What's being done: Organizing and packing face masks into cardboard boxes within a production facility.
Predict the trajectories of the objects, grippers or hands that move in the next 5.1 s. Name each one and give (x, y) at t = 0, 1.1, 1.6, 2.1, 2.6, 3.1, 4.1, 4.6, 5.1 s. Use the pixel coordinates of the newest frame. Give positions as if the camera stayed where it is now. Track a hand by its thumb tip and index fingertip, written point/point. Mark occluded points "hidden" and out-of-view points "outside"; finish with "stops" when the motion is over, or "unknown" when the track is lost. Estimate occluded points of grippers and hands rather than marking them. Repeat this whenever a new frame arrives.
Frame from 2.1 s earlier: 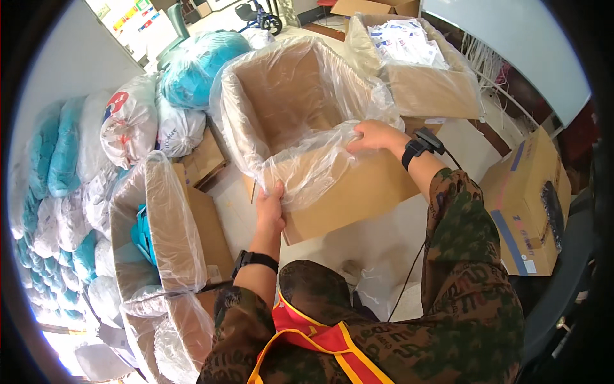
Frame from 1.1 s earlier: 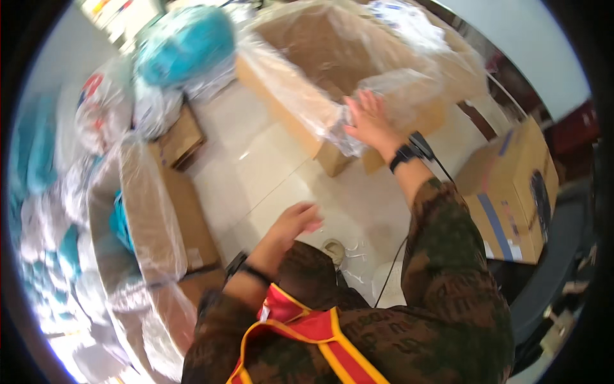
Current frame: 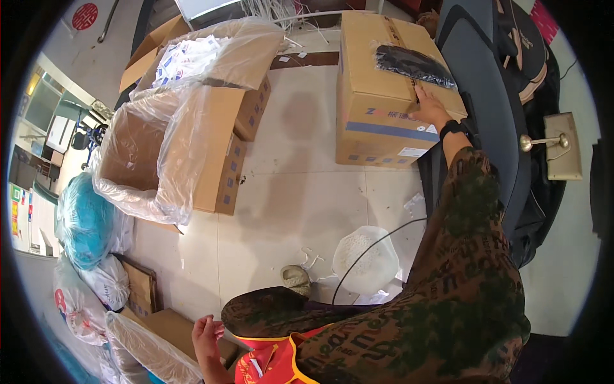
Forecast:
taped cardboard carton of white packs: (395, 82) (405, 79) (407, 75) (414, 65) (399, 61) (401, 60) (378, 93) (380, 112) (365, 114)
second cardboard carton with blue stripe: (379, 156) (385, 149) (385, 147) (389, 141) (362, 138) (362, 139) (355, 157) hidden hidden
left hand: (208, 318)/(211, 316) (278, 209)/(277, 207) (348, 109)/(348, 84) (357, 107)/(365, 87) (315, 86)/(319, 74) (320, 85)/(305, 76) (314, 105)/(296, 98) (306, 169)/(287, 155) (277, 150)/(257, 142)
right hand: (412, 112)/(418, 83) (456, 102)/(462, 99) (447, 114)/(457, 103) (448, 118)/(460, 108) (424, 114)/(439, 107) (427, 114)/(438, 108) (426, 125)/(427, 117) (436, 172)/(440, 158) (405, 184)/(414, 164)

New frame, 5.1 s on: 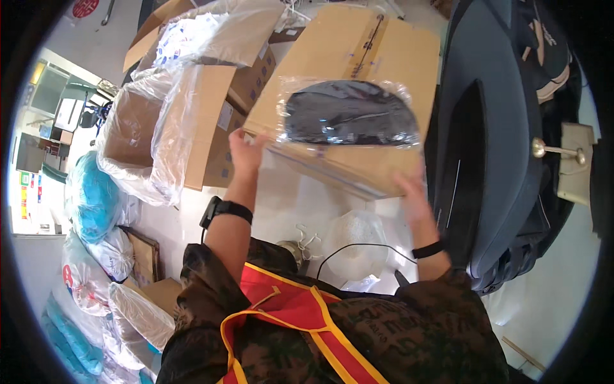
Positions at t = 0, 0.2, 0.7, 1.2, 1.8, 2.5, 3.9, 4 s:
taped cardboard carton of white packs: (347, 101) (337, 106) (326, 111) (346, 107) (346, 108) (328, 108) (302, 173) (301, 175)
second cardboard carton with blue stripe: hidden hidden (328, 190) (359, 192) (371, 191) (341, 200) hidden hidden
black masks in clear plastic packet: (349, 113) (349, 113) (349, 113) (293, 127) (542, 83) hidden hidden hidden
left hand: (266, 132)/(247, 123) (234, 138)/(221, 138) (281, 183)/(256, 174) (279, 182)/(255, 163) (284, 179)/(256, 159) (285, 186)/(262, 169) (287, 292)/(274, 265) (287, 296)/(275, 270)
right hand: (396, 175)/(411, 154) (307, 221)/(326, 186) (324, 127)/(328, 95) (313, 151)/(322, 122) (561, 125)/(555, 115) (436, 91)/(440, 91) (416, 116)/(425, 119) (411, 115)/(421, 119)

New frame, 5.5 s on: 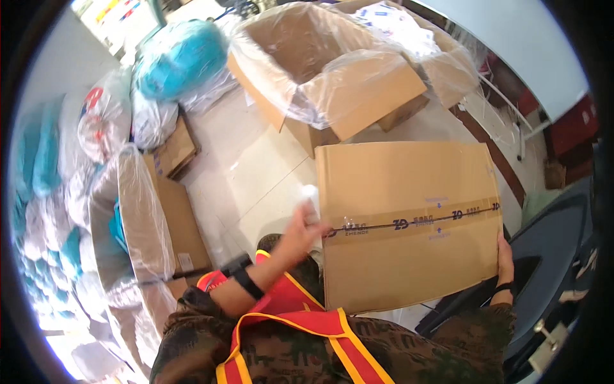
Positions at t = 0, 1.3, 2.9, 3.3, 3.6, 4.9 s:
taped cardboard carton of white packs: (411, 226) (383, 215) (250, 167) (242, 154) (235, 141) (211, 171)
small white paper slip: (309, 199) (217, 119) hidden hidden hidden hidden
left hand: (329, 225)/(311, 202) (287, 215)/(277, 207) (190, 169)/(185, 171) (215, 195)/(205, 196) (198, 175)/(192, 175) (169, 195)/(170, 198)
right hand: (502, 231)/(491, 234) (478, 265)/(465, 262) (326, 214)/(323, 201) (329, 187)/(331, 177) (330, 103)/(333, 102) (267, 189)/(279, 176)

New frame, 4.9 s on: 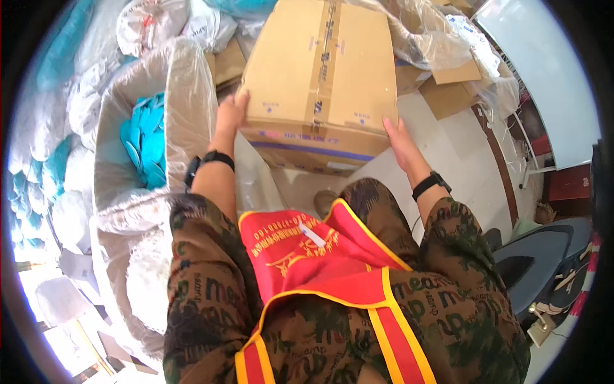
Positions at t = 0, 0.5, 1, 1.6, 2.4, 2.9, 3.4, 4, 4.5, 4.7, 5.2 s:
taped cardboard carton of white packs: (321, 82) (322, 79) (294, 92) (298, 92) (300, 88) (324, 80) (314, 86) (295, 88) (292, 88) (293, 84) (297, 81)
second cardboard carton with blue stripe: (312, 162) (324, 170) (310, 189) (312, 187) (320, 178) (320, 178) (320, 178) (320, 178) hidden hidden hidden
left hand: (247, 92)/(236, 100) (252, 117)/(242, 126) (221, 152)/(215, 159) (233, 150)/(223, 154) (247, 136)/(231, 132) (331, 133)/(329, 124) (290, 123)/(285, 111) (160, 146)/(144, 158) (164, 140)/(142, 150) (155, 145)/(143, 157) (173, 111)/(160, 124)
right hand: (385, 117)/(385, 112) (394, 116)/(392, 111) (372, 127)/(371, 118) (374, 114)/(373, 107) (339, 144)/(325, 100) (443, 89)/(443, 56) (441, 110)/(445, 90) (416, 96)/(423, 97) (385, 122)/(376, 122) (399, 86)/(392, 83) (382, 91)/(383, 82)

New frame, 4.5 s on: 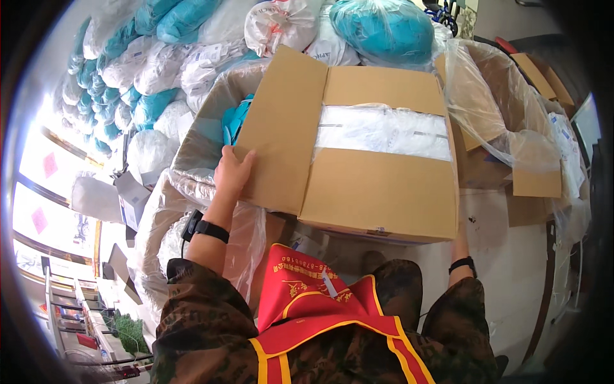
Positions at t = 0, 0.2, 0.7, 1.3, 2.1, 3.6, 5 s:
taped cardboard carton of white packs: (379, 154) (379, 152) (382, 153) (399, 151) (362, 155) (359, 164) (344, 145)
left hand: (253, 153)/(232, 149) (245, 152)/(231, 154) (264, 139)/(252, 142) (320, 195)/(329, 199) (285, 179)/(281, 174) (276, 202)/(272, 197) (280, 189)/(264, 179)
right hand: (454, 216)/(447, 212) (477, 186)/(473, 180) (460, 186)/(466, 176) (486, 187)/(485, 180) (445, 189)/(441, 182) (427, 185)/(434, 176) (384, 46)/(386, 30)

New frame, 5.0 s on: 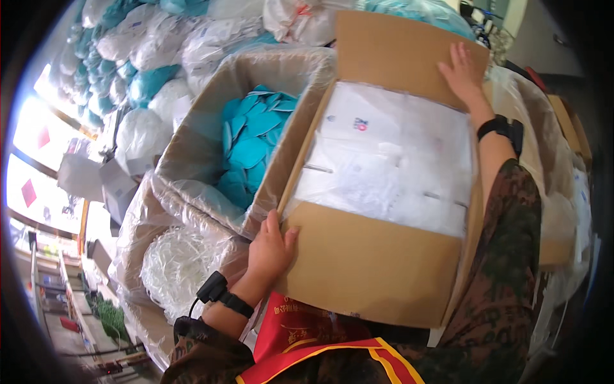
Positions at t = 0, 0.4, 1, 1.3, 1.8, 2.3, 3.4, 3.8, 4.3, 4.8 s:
taped cardboard carton of white packs: (384, 187) (367, 195) (389, 187) (373, 190) (370, 185) (355, 220) (370, 232) (372, 205) (395, 217) (395, 217)
clear plastic carton liner: (389, 158) (389, 158) (389, 158) (389, 158) (389, 158) (389, 158) (389, 158) (389, 158) (382, 184) (316, 211)
left hand: (294, 230)/(274, 212) (300, 228)/(276, 211) (304, 220)/(287, 209) (313, 215)/(295, 202) (310, 206)/(296, 199) (289, 218)/(283, 211) (302, 271)/(304, 274) (272, 271)/(261, 264) (354, 262)/(353, 249) (194, 266)/(190, 261)
right hand: (445, 64)/(452, 45) (434, 88)/(433, 86) (451, 92)/(447, 86) (394, 257)/(396, 240) (414, 216)/(425, 195) (434, 302)/(447, 294) (380, 324)/(387, 320) (352, 313)/(357, 308) (394, 291)/(399, 275) (401, 293)/(403, 283)

